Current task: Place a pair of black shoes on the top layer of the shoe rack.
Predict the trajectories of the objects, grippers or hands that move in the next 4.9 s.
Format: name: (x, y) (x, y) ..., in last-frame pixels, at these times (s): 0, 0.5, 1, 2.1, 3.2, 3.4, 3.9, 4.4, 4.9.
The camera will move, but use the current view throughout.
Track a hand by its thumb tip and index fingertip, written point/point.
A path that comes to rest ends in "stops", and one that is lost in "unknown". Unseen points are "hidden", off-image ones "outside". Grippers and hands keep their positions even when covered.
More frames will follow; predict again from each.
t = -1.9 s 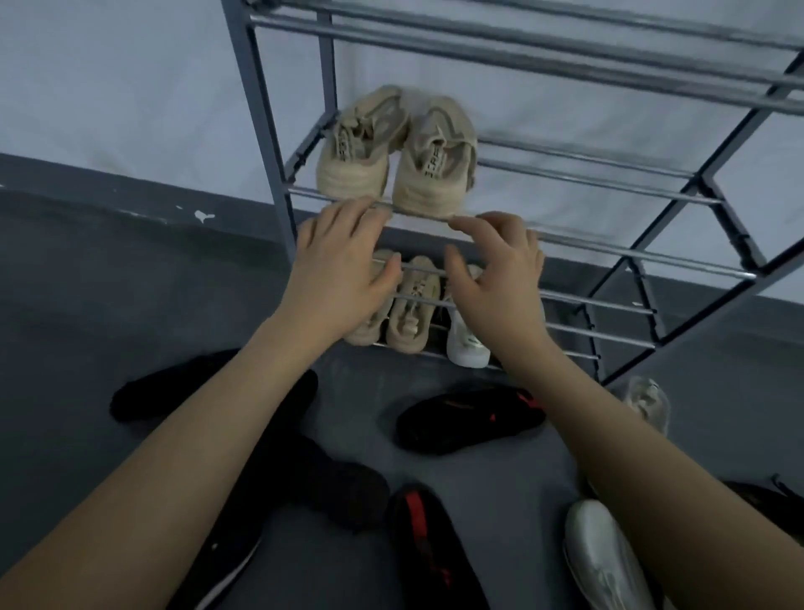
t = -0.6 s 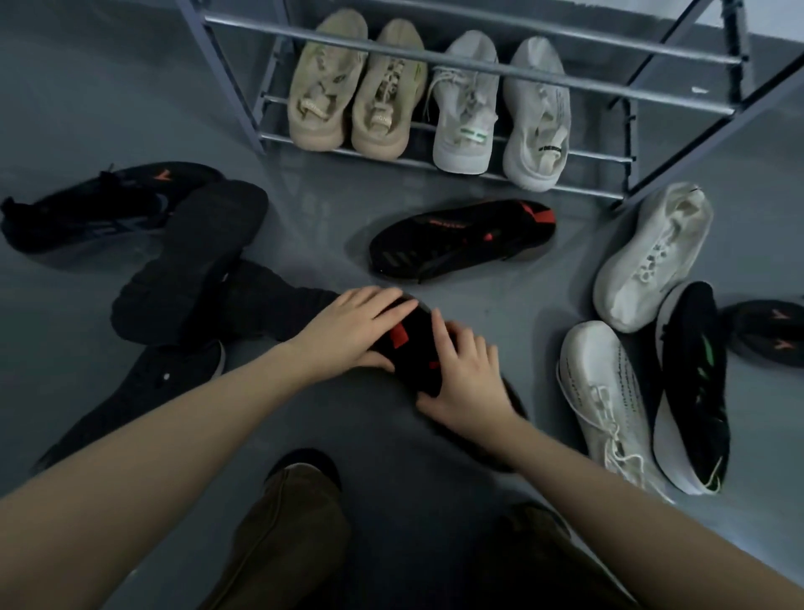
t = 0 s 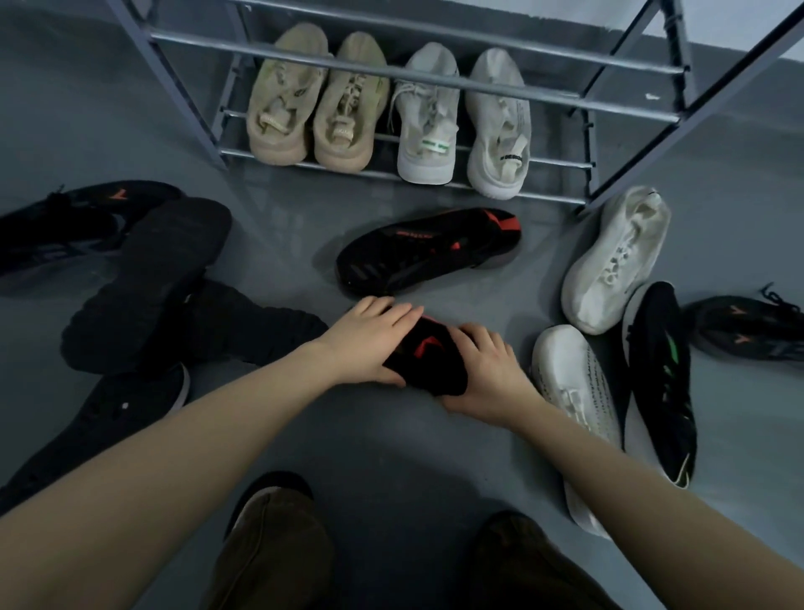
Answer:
black shoe with red tabs: (433, 358) (438, 299) (254, 210) (306, 254) hidden hidden hidden hidden hidden
black shoe with red tabs: (430, 249) (430, 249) (427, 246) (428, 289) (481, 232) (544, 173) outside outside outside
left hand: (409, 379)/(423, 299) (395, 339)/(382, 250) (311, 279)/(236, 242) (376, 320)/(306, 253) (354, 307)/(268, 198) (374, 259)/(257, 105) outside outside outside
right hand: (440, 400)/(447, 324) (449, 340)/(426, 265) (388, 285)/(389, 214) (430, 352)/(441, 283) (464, 358)/(513, 260) (509, 335)/(591, 209) outside outside outside

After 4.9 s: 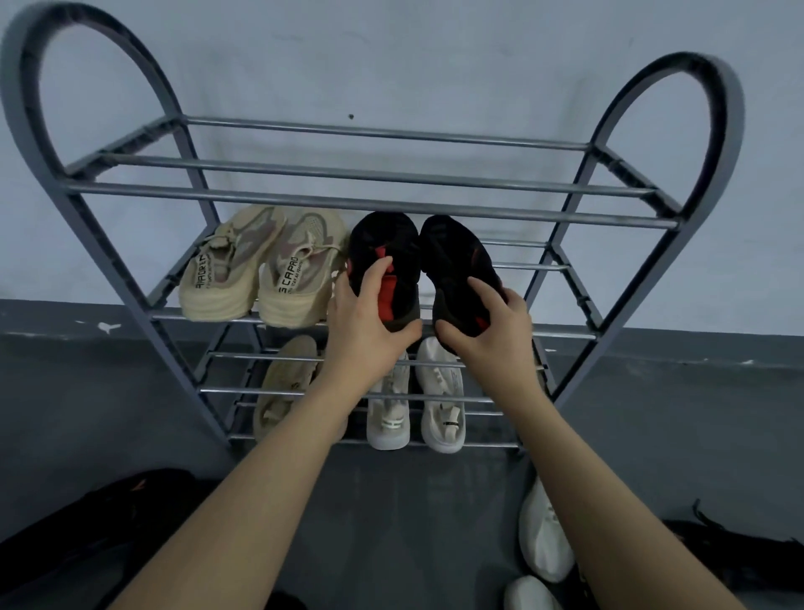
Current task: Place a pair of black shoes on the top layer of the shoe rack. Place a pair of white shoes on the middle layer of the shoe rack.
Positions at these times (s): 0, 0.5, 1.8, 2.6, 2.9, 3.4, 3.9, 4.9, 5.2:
white perforated sneaker with green tag: (531, 595) (531, 595) (531, 595) outside outside outside stops
white sneaker with black tag: (544, 528) (544, 528) (544, 528) (544, 528) (544, 528) (544, 528) (567, 500) (511, 560) outside
left hand: (423, 319)/(393, 256) (422, 307)/(388, 248) outside/(525, 579) (462, 554)/(468, 520) (433, 541)/(433, 504) (522, 530)/(530, 501) (552, 521)/(548, 477) (495, 529)/(514, 511) (461, 566)/(477, 544)
right hand: (437, 319)/(470, 275) (432, 306)/(455, 274) outside outside/(505, 578) outside/(464, 557) (531, 566)/(556, 542) (560, 547)/(581, 526) (516, 537)/(510, 521) (492, 578)/(489, 571)

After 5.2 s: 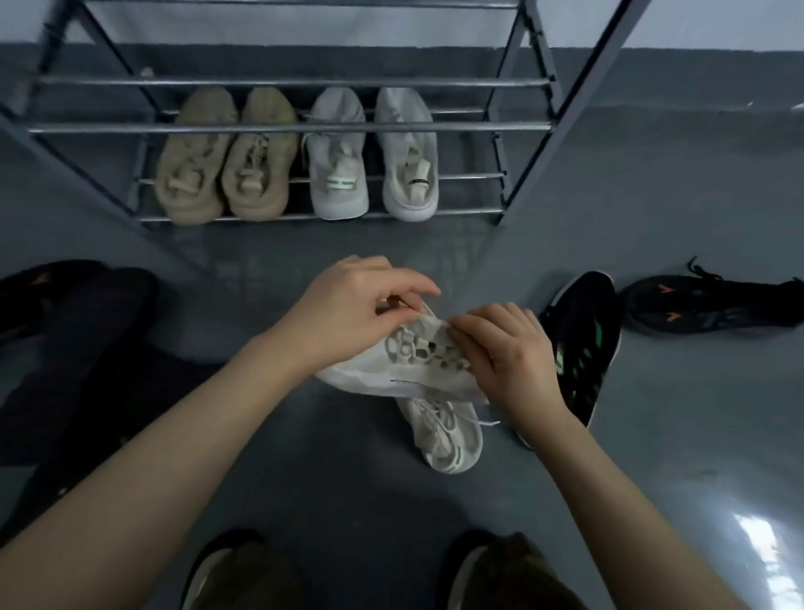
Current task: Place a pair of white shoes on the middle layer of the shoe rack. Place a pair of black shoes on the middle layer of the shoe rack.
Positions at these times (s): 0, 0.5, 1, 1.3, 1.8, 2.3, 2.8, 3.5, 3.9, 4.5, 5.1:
white perforated sneaker with green tag: (442, 428) (442, 428) (442, 428) (413, 367) (393, 353) (389, 353) (342, 249) (147, 73) (169, 34) (183, 33) (196, 60)
white sneaker with black tag: (408, 358) (323, 356) (325, 360) (329, 356) (318, 356) (300, 357) (199, 280) outside (68, 46) (80, 37) (73, 72)
left hand: (419, 310)/(440, 286) (323, 368)/(264, 311) (378, 422)/(319, 352) (383, 445)/(329, 352) (364, 445)/(312, 355) (338, 432)/(302, 347) (277, 412)/(198, 296) (71, 187)/outside (126, 129)/(72, 38) (133, 103)/(78, 17) (84, 233)/(48, 168)
right hand: (458, 322)/(455, 318) (368, 332)/(361, 330) (393, 410)/(414, 354) (409, 458)/(428, 369) (366, 440)/(394, 368) (370, 431)/(383, 365) (310, 396)/(335, 287) (120, 185)/(143, 93) (150, 110)/(157, 47) (155, 96)/(174, 36) (111, 206)/(122, 155)

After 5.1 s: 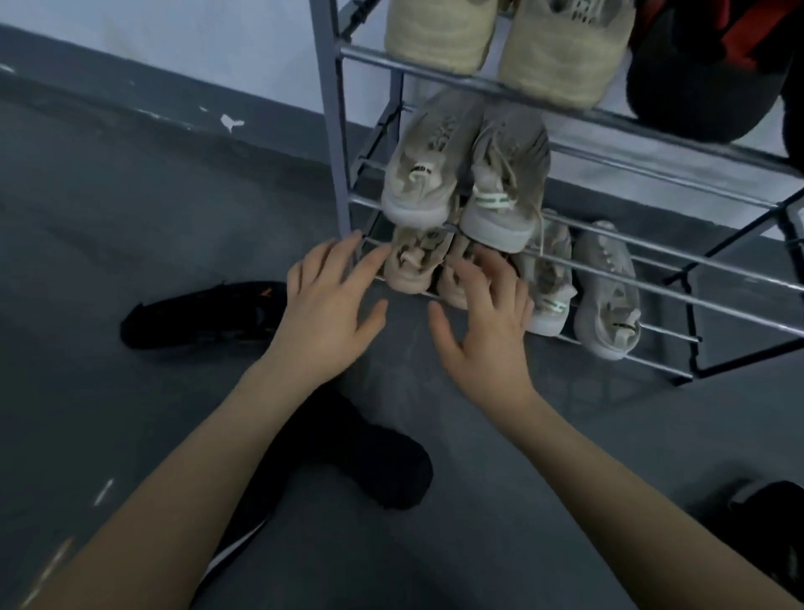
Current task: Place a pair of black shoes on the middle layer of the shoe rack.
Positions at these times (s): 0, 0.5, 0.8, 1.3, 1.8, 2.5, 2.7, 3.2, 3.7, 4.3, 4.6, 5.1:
black sneaker with grey pattern: (274, 381) (274, 381) (284, 375) (321, 366) (469, 416) (575, 476) (572, 483) (571, 492) (588, 489) (570, 483) (574, 473) (563, 473)
black sneaker with grey pattern: (364, 450) (364, 450) (340, 445) (397, 443) (485, 512) (485, 512) (486, 525) (478, 506) (602, 513) (622, 514) (568, 497) (534, 485)
left hand: (385, 302)/(384, 246) (326, 455)/(314, 401) (291, 424)/(274, 376) (331, 413)/(311, 373) (459, 465)/(449, 424) (529, 500)/(521, 458) (468, 505)/(431, 445) (437, 479)/(407, 419) (548, 528)/(519, 454) (535, 555)/(530, 467) (502, 537)/(493, 460) (500, 531)/(479, 451)
right hand: (434, 298)/(451, 258) (350, 500)/(362, 418) (365, 497)/(360, 439) (418, 491)/(422, 442) (513, 492)/(514, 454) (570, 501)/(595, 459) (542, 510)/(560, 465) (440, 581)/(465, 488) (578, 533)/(588, 491) (555, 567)/(573, 489) (551, 546)/(584, 485) (518, 554)/(558, 490)

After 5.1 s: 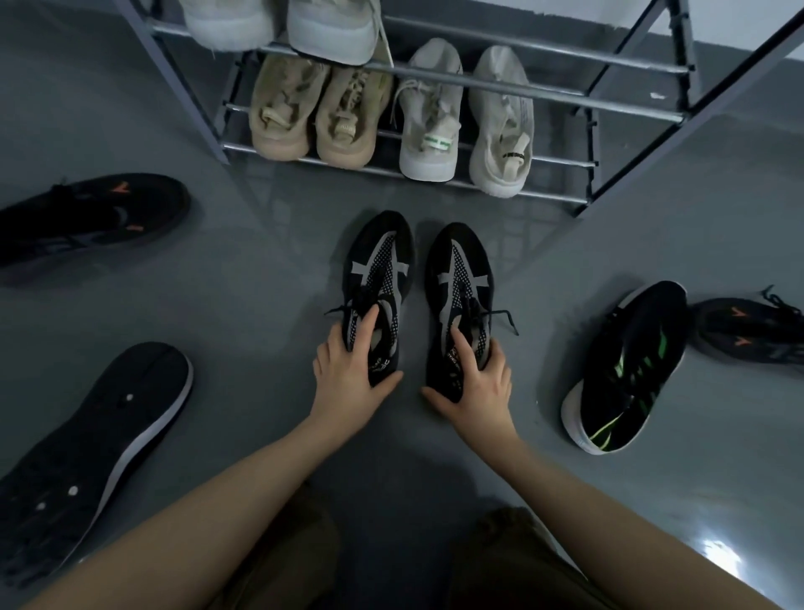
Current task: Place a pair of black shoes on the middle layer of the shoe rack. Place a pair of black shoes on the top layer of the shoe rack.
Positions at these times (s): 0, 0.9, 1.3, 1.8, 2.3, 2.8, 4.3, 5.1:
black sneaker with grey pattern: (459, 308) (556, 195) (574, 22) outside (539, 15) (540, 6) (542, 14) (542, 14)
black sneaker with grey pattern: (376, 296) (417, 185) outside outside outside outside (448, 5) (448, 5)
black sneaker with green marks and white sole: (627, 367) (627, 367) (627, 367) (627, 367) (627, 367) (627, 367) (622, 355) (435, 307)
left hand: (402, 368)/(370, 301) (440, 297)/(409, 215) (487, 58)/outside (495, 13)/outside (486, 53)/outside (470, 61)/outside (587, 419)/(598, 318) (406, 344)/(413, 303)
right hand: (423, 385)/(455, 324) (485, 307)/(540, 227) (519, 104)/(567, 27) (512, 32)/outside (501, 69)/(548, 24) (509, 56)/outside (606, 376)/(631, 347) (401, 375)/(437, 309)

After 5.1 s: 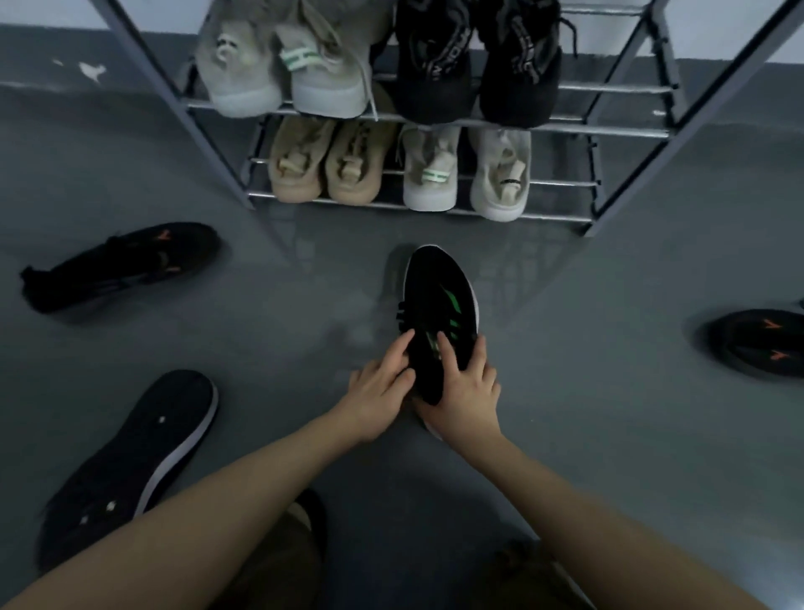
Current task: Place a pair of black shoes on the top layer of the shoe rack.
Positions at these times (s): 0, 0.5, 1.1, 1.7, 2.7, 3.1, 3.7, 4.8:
black sneaker with green marks and white sole: (440, 330) (399, 356) (391, 358) (391, 358) (391, 358) (391, 358) (399, 346) (393, 340)
black sneaker with green marks and white sole: (128, 465) (128, 465) (112, 469) (240, 385) (252, 331) (288, 308) (283, 302) (270, 334)
left hand: (411, 366)/(416, 326) (353, 381)/(348, 339) (209, 448)/(142, 384) (303, 394)/(279, 317) (288, 353)/(240, 326) (357, 339)/(310, 306) (354, 345)/(327, 297) (330, 400)/(295, 336)
right hand: (410, 397)/(443, 332) (380, 414)/(395, 353) (205, 419)/(179, 372) (316, 399)/(322, 342) (324, 356)/(323, 330) (390, 353)/(397, 318) (401, 415)/(413, 354) (388, 414)/(405, 357)

